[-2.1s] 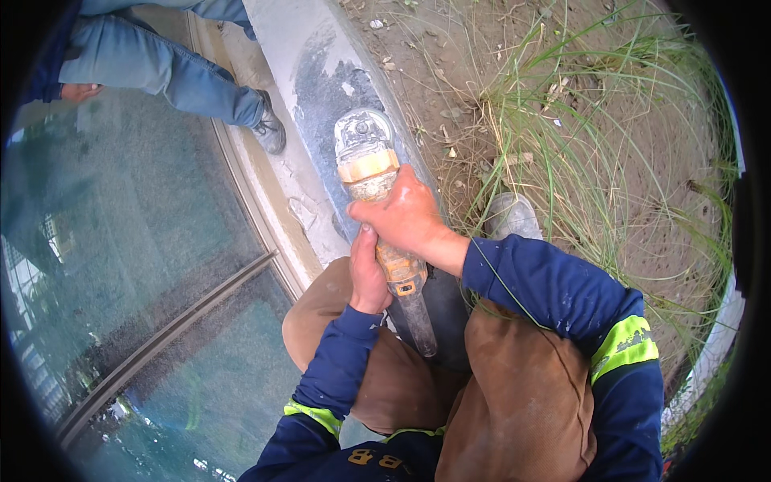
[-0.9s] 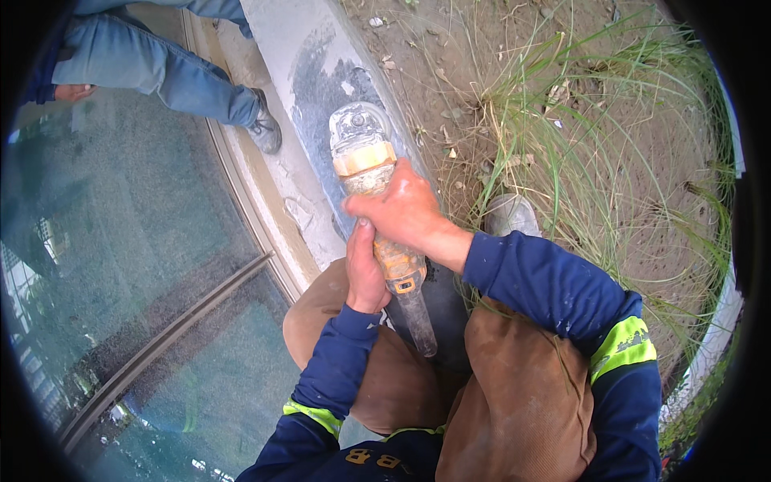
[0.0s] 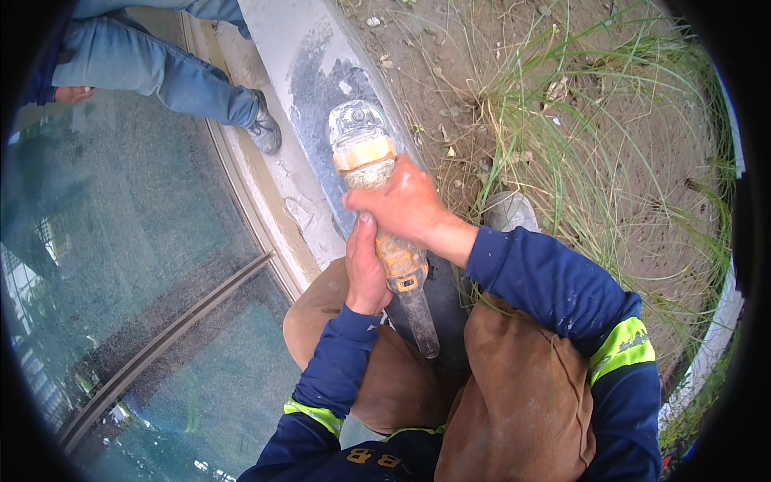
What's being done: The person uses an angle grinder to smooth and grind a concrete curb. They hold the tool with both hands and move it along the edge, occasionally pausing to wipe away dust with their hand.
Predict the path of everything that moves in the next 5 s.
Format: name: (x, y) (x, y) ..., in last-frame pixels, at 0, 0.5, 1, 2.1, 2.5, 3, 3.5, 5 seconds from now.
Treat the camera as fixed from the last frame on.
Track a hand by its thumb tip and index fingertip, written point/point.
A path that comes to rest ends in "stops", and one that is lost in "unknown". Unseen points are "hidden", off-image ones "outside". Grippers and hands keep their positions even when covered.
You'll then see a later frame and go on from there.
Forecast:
orange and gray angle grinder: (379, 202) (378, 204) (379, 206) (292, 238) (327, 216) (311, 264) (351, 230) (375, 225)
left hand: (358, 214)/(381, 198) (357, 216)/(381, 201) (359, 218)/(384, 203) (296, 274)/(325, 224) (328, 250)/(357, 209) (331, 265)/(352, 204) (344, 282)/(379, 226) (347, 256)/(407, 223)
right hand: (352, 201)/(394, 176) (353, 202)/(393, 178) (354, 201)/(395, 178) (367, 89)/(387, 55) (400, 243)/(421, 201) (396, 408)/(412, 380) (375, 303)/(410, 276) (383, 321)/(425, 299)

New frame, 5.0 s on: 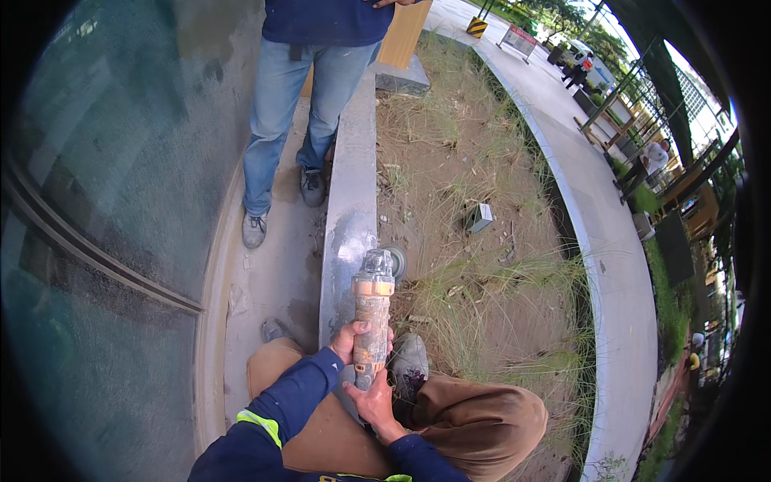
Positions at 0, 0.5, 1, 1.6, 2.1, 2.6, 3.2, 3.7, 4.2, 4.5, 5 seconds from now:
orange and gray angle grinder: (371, 319) (333, 296) (324, 293) (328, 294) (328, 292) (314, 297) (326, 298) (315, 298) stops
left hand: (365, 324)/(387, 323) (325, 298)/(350, 287) (308, 292)/(338, 281) (316, 290)/(344, 278) (317, 295)/(344, 281) (291, 298)/(331, 282) (306, 298)/(344, 287) (293, 304)/(331, 287) (297, 297)/(329, 284) stops
right hand: (344, 382)/(372, 376) (335, 388)/(355, 369) (353, 393)/(373, 361) (244, 459)/(236, 433) (393, 459)/(381, 434) (426, 446)/(413, 418) (427, 449)/(418, 421) (368, 384)/(352, 365) (352, 278)/(345, 253) (386, 240)/(397, 221) (362, 252)/(364, 228)

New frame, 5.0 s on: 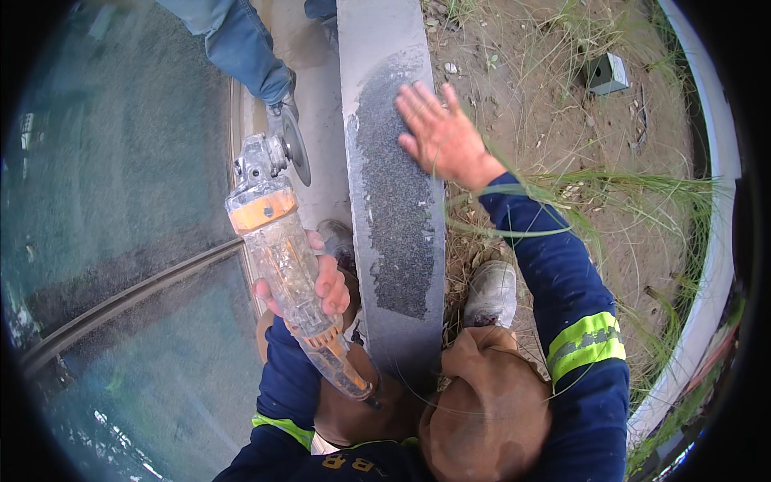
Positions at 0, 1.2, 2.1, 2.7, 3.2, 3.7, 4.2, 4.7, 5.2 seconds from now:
orange and gray angle grinder: (287, 265) (284, 266) (283, 264) (287, 262) (289, 259) (288, 257) (333, 270) (478, 449) (506, 382)
left hand: (251, 286)/(315, 237) (252, 295)/(316, 244) (251, 287)/(311, 240) (254, 283)/(316, 237) (255, 280)/(318, 236) (253, 281)/(319, 237) (310, 296)/(374, 246) outside/(299, 417) (424, 433)/(421, 423)
right hand: (402, 136)/(400, 95) (407, 34)/(422, 9) (413, 129)/(446, 100) (426, 106)/(435, 109) (425, 108)/(439, 114) (436, 108)/(445, 112) (351, 306)/(371, 216) outside/(471, 425) (511, 442)/(525, 336)

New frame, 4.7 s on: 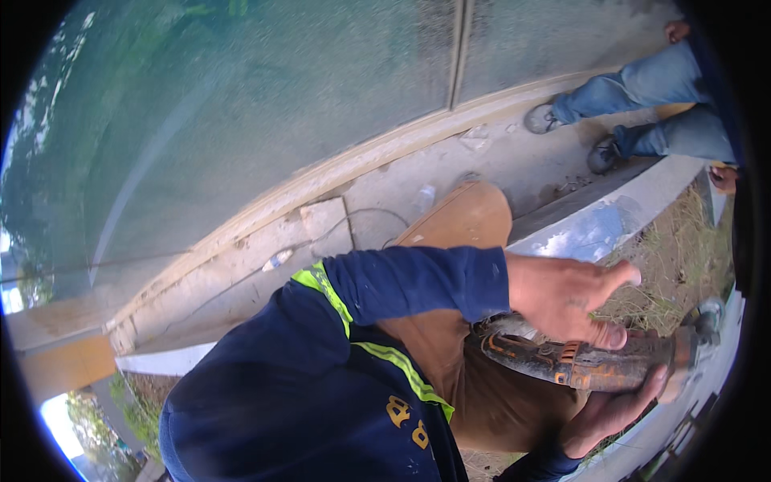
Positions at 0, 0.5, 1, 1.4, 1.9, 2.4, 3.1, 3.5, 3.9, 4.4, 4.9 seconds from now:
orange and gray angle grinder: (617, 365) (599, 358) (592, 353) (592, 354) (590, 354) (589, 353) (580, 351) (591, 339) (567, 272) (555, 272) (546, 252)
left hand: (613, 328)/(614, 271) (311, 359)/(314, 349) (298, 385)/(296, 384) (321, 416)/(320, 418) (319, 408)/(318, 408) (317, 405)/(316, 404) (290, 377)/(290, 376) (489, 331)/(528, 254) (513, 337)/(538, 268) (542, 311)/(560, 225) (575, 277)/(585, 215)
right hand: (661, 367)/(655, 331) (644, 357)/(643, 333) (644, 348)/(640, 323) (643, 349)/(639, 326) (642, 348)/(641, 326) (640, 349)/(636, 326) (623, 356)/(627, 327) (595, 328)/(616, 310) (564, 297)/(602, 267) (545, 322)/(592, 256) (495, 283)/(553, 282)

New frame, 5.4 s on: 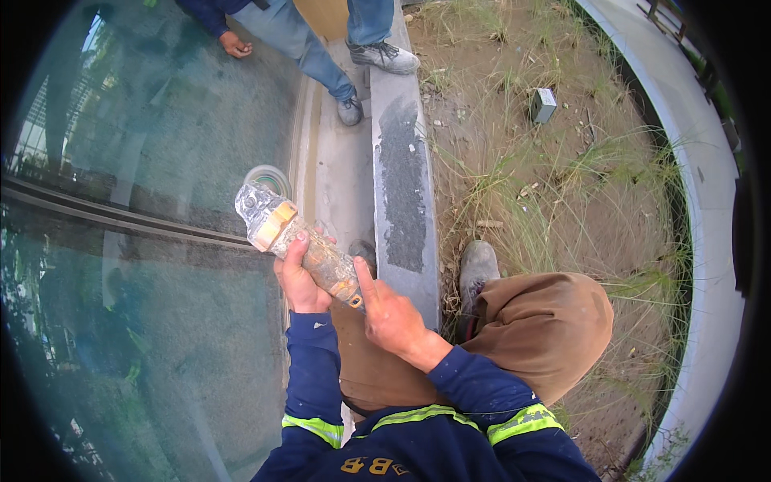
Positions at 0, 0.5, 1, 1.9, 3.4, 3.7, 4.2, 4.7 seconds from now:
orange and gray angle grinder: (311, 253) (358, 223) (397, 213) (414, 212) (394, 218) (395, 218) (395, 216) (396, 211)
left hand: (301, 236)/(301, 225) (358, 207)/(358, 198) (405, 206)/(409, 199) (421, 202)/(418, 195) (401, 208)/(401, 200) (401, 207)/(402, 202) (410, 209)/(402, 200) (410, 208)/(401, 197)
right hand: (371, 310)/(362, 258) (396, 288)/(404, 240) (399, 279)/(437, 236) (420, 277)/(445, 234) (393, 281)/(428, 241) (390, 281)/(431, 240) (412, 282)/(431, 239) (388, 266)/(424, 224)

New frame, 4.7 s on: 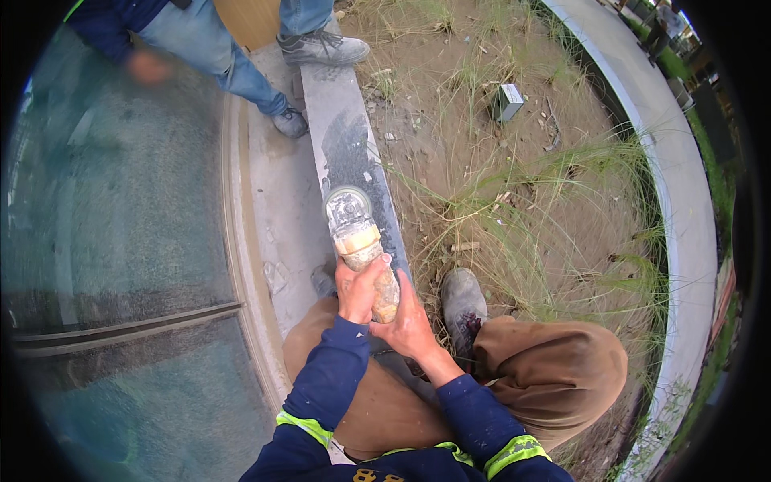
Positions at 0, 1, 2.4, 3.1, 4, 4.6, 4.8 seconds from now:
orange and gray angle grinder: (367, 263) (374, 258) (373, 256) (379, 247) (373, 239) stops
left hand: (386, 258)/(370, 243) (390, 255)/(381, 239) (385, 249)/(382, 243) (389, 241)/(386, 235) (385, 230)/(384, 227) stops
right hand: (371, 326)/(403, 271) (364, 311)/(391, 273) (366, 307)/(394, 271) (367, 299)/(397, 264) (365, 290)/(394, 254) stops

